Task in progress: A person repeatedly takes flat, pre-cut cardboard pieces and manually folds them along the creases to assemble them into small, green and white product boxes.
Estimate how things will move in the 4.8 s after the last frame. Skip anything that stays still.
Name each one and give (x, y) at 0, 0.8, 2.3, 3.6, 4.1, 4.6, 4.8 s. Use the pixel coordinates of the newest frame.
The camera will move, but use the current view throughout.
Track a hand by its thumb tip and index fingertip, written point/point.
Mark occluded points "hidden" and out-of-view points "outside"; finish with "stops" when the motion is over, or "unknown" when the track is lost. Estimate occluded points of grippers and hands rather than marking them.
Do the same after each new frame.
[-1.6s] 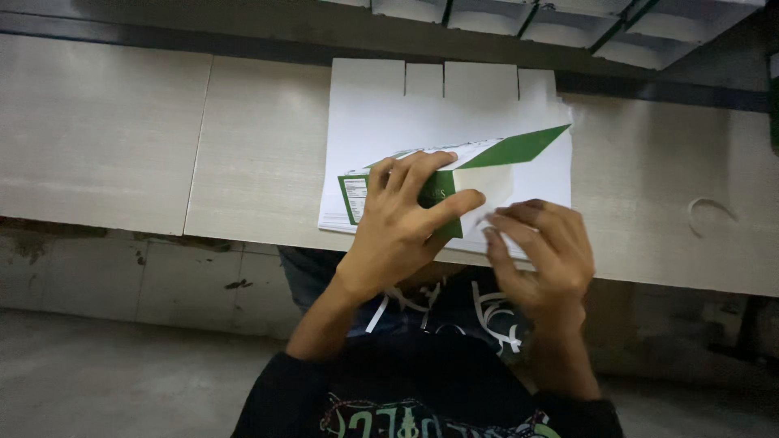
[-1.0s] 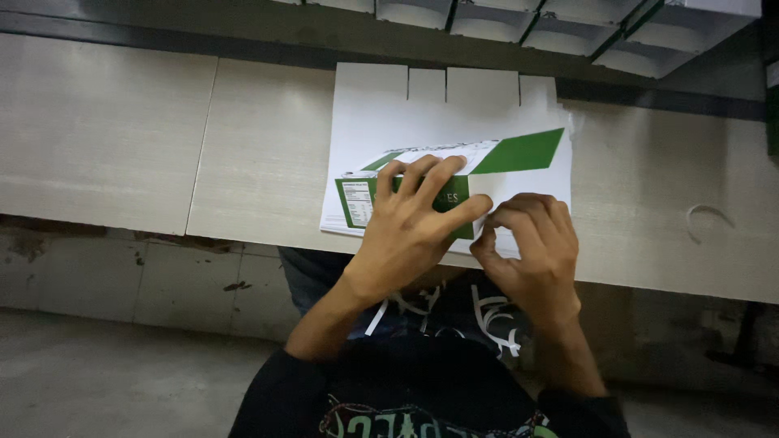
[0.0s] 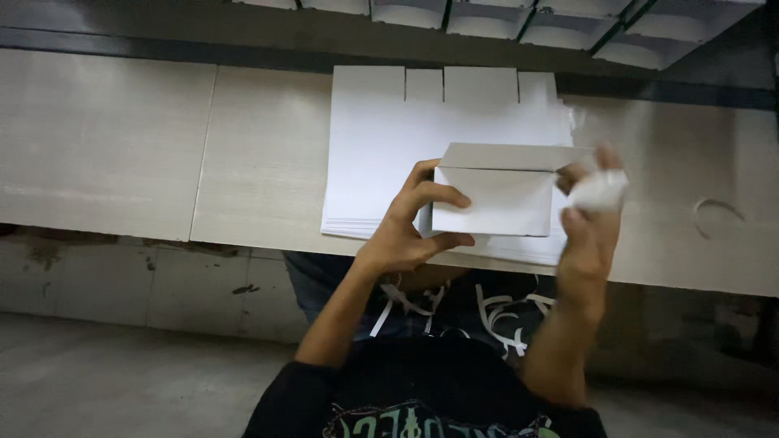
green and white cardboard box: (493, 195) (492, 195) (473, 200) (484, 198) (713, 103) hidden hidden
green and white cardboard box: (444, 134) (444, 134) (444, 134) (444, 134) (444, 134) (467, 162) (462, 165)
white tape backing strip: (596, 191) (582, 211) stops
left hand: (471, 247)/(465, 212) (445, 255)/(454, 207) (460, 244)/(449, 164) (448, 220)/(459, 219) (461, 243)/(468, 184) (438, 248)/(458, 212) (430, 245)/(449, 215)
right hand: (569, 217)/(605, 156) (521, 204)/(541, 149) (485, 236)/(482, 212) (542, 248)/(561, 209) (725, 198)/(755, 165) outside outside

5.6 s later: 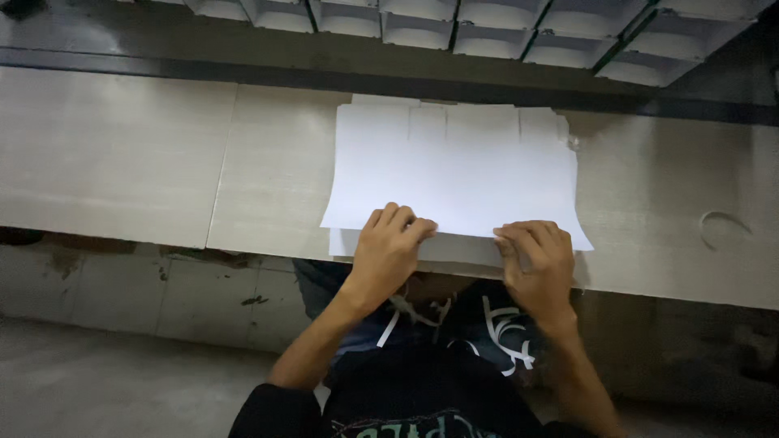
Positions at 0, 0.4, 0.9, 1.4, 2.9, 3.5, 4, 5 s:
green and white cardboard box: (455, 174) (454, 172) (459, 170) (458, 171) (463, 164) (421, 179) (454, 142) (410, 159)
left hand: (431, 239)/(431, 237) (424, 229)/(428, 214) (436, 215)/(426, 176) (439, 233)/(434, 207) (464, 234)/(464, 194) (421, 247)/(407, 258) (460, 230)/(459, 193) (374, 222)/(392, 181)
right hand: (497, 244)/(497, 240) (481, 230)/(491, 222) (373, 281)/(381, 206) (529, 231)/(555, 180) (523, 217)/(557, 174) (433, 249)/(446, 183) (454, 252)/(477, 176) (456, 227)/(485, 184)

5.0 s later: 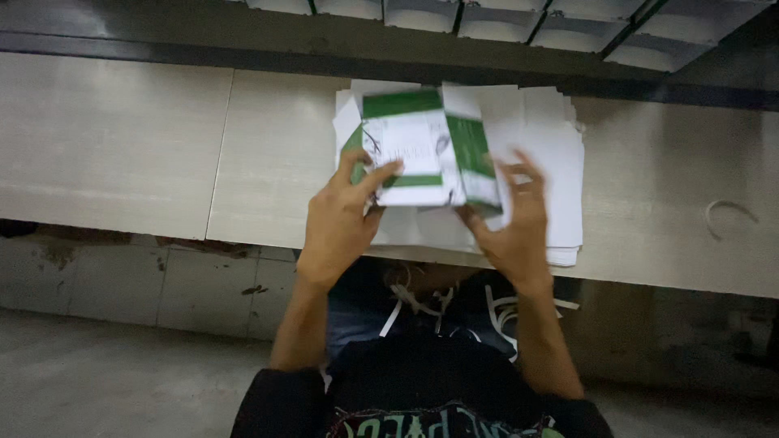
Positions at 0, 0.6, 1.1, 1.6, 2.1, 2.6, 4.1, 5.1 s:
green and white cardboard box: (416, 148) (396, 143) (406, 140) (424, 141) (427, 130) (423, 129) (430, 130) (485, 220)
white tape backing strip: hidden hidden hidden hidden hidden hidden (489, 215) (705, 202)
left hand: (378, 213)/(397, 171) (421, 211)/(387, 172) (445, 230)/(445, 213) (450, 225)/(449, 216) (447, 221)/(443, 212) (447, 218)/(443, 211) (468, 217)/(457, 211) (340, 162)/(357, 174)
right hand: (461, 218)/(492, 174) (446, 245)/(459, 242) (461, 242)/(492, 233) (462, 229)/(466, 230) (459, 229)/(470, 231) (464, 226)/(466, 220) (485, 222)/(481, 232) (632, 211)/(631, 201)

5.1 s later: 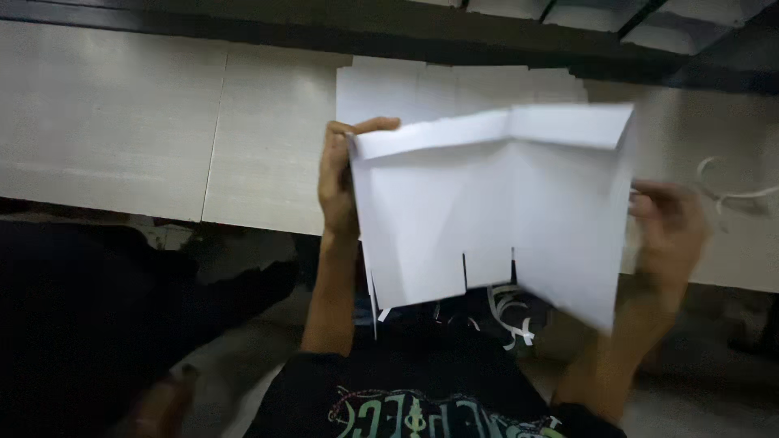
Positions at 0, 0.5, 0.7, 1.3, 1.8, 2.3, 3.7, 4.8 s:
green and white cardboard box: (493, 207) (451, 232) (450, 235) (453, 243) (455, 241) (456, 238) (455, 221) (436, 244)
left hand: (342, 142)/(359, 156) (437, 161)/(428, 158) (436, 165)/(436, 161) (451, 168)/(436, 181) (450, 169)/(438, 181) (459, 168)/(445, 180) (436, 184)/(441, 147) (435, 207)/(433, 145)
right hand: (644, 200)/(643, 189) (457, 214)/(484, 155) (432, 227)/(474, 150) (461, 217)/(475, 167) (453, 218)/(466, 174) (465, 171)/(466, 177) (447, 188)/(442, 155) (447, 241)/(471, 180)

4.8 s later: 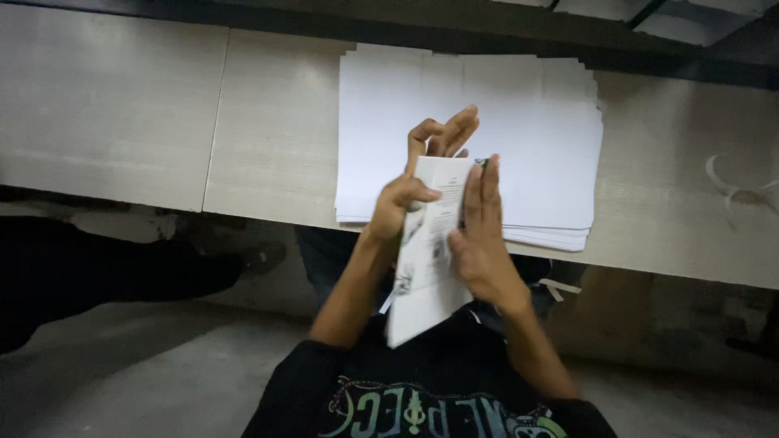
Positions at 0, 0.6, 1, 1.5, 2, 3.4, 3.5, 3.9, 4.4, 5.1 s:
green and white cardboard box: (438, 237) (452, 260) (512, 171) (512, 152) (495, 144) (474, 162) (475, 162) (469, 162) (457, 147) (474, 175)
white tape backing strip: hidden hidden hidden hidden hidden hidden hidden hidden (492, 189) (721, 139)
left hand: (438, 200)/(437, 136) (445, 156)/(447, 129) (464, 224)/(444, 162) (479, 189)/(434, 145) (462, 209)/(450, 182) (453, 201)/(483, 184) (453, 203)/(484, 185) (451, 204)/(484, 186) (450, 182)/(481, 185) (456, 222)/(456, 196)
right hand: (450, 235)/(475, 172) (471, 252)/(476, 232) (494, 222)/(513, 184) (493, 203)/(527, 191) (509, 259)/(609, 235) (482, 211)/(488, 206) (485, 210)/(489, 203) (499, 200)/(495, 192) (491, 198)/(493, 205) (686, 195)/(744, 170)

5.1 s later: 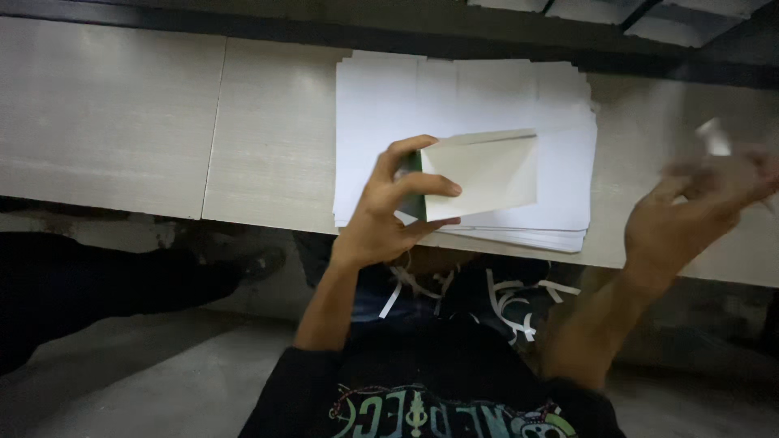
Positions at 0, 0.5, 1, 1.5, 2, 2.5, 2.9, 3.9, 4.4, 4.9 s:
green and white cardboard box: (472, 176) (500, 182) (499, 184) (497, 187) (492, 195) (488, 192) (490, 188) (651, 156) hidden hidden
flat white cardboard blank: (465, 116) (465, 116) (465, 116) (465, 116) (465, 116) (465, 116) (465, 116) (465, 116) (471, 146) (467, 138)
left hand: (455, 224)/(455, 198) (455, 249)/(456, 195) (442, 182)/(452, 160) (438, 179)/(449, 161) (436, 177)/(453, 159) (467, 235)/(482, 192) (466, 234)/(480, 220) (483, 213)/(474, 129) (451, 239)/(464, 201) (452, 213)/(449, 209)
right hand: (683, 192)/(739, 166) (534, 204)/(551, 134) (539, 203)/(548, 138) (536, 200)/(552, 138) (479, 237)/(524, 202) (487, 232)/(485, 202) (491, 230)/(483, 205) (642, 228)/(709, 191) unknown

